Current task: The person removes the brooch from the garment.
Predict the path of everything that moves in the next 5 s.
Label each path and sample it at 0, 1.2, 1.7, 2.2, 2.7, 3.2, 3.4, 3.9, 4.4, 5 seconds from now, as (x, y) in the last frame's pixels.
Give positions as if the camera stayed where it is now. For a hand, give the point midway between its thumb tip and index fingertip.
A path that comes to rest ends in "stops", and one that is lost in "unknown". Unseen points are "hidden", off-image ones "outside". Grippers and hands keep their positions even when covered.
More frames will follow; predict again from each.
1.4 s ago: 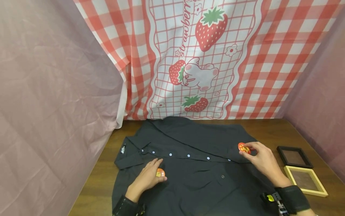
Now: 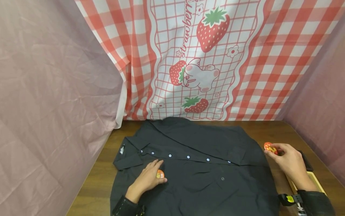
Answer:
round red brooch with gold design: (270, 148) (285, 149) (291, 149) (295, 149) (295, 151) (294, 152) (293, 153) (292, 155) (291, 157) (291, 158)
right hand: (269, 149) (285, 149) (291, 149) (296, 149) (298, 151) (298, 154) (296, 156) (295, 157) (295, 159) (295, 162)

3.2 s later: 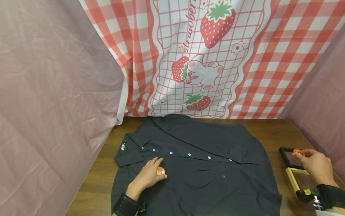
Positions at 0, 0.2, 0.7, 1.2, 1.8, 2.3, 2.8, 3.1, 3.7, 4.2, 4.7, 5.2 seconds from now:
round red brooch with gold design: (298, 152) (296, 153) (295, 155) (295, 157) (294, 158) (295, 159) (295, 158) (295, 158) (296, 158) (299, 161) stops
right hand: (301, 153) (299, 156) (298, 157) (298, 158) (298, 161) (297, 161) (296, 158) (294, 157) (291, 153) (287, 150) (280, 146) (271, 146)

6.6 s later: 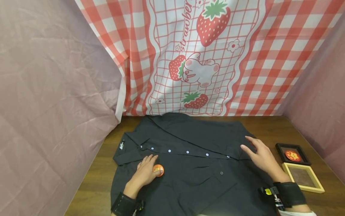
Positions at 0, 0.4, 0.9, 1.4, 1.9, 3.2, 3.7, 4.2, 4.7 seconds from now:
right hand: (246, 141) (241, 142) (239, 142) (232, 142) (223, 142) (209, 146) (204, 147) (200, 149) (195, 152)

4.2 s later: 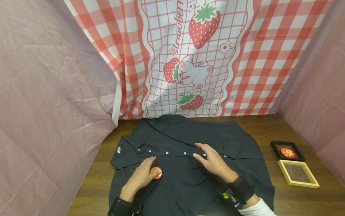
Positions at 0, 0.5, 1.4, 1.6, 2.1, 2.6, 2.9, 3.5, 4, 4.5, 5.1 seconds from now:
right hand: (197, 149) (192, 152) (185, 156) (184, 156) (183, 156) (179, 159) (178, 160) (174, 162) (172, 163) (168, 165) (164, 168)

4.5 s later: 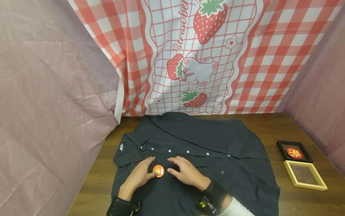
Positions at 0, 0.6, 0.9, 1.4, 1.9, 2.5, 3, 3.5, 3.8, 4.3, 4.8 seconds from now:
left hand: (160, 165) (160, 169) (160, 170) (159, 171) stops
right hand: (171, 164) (166, 167) (165, 168) (162, 170) (161, 172) (160, 174) (160, 174) (161, 173) (162, 174) stops

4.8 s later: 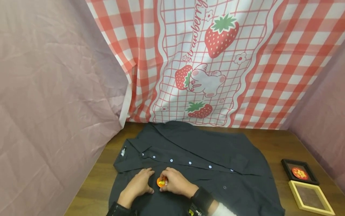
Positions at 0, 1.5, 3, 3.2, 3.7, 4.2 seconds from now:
round orange brooch with yellow cartoon figure: (162, 182) (164, 177) stops
right hand: (164, 185) (165, 179) (168, 178) stops

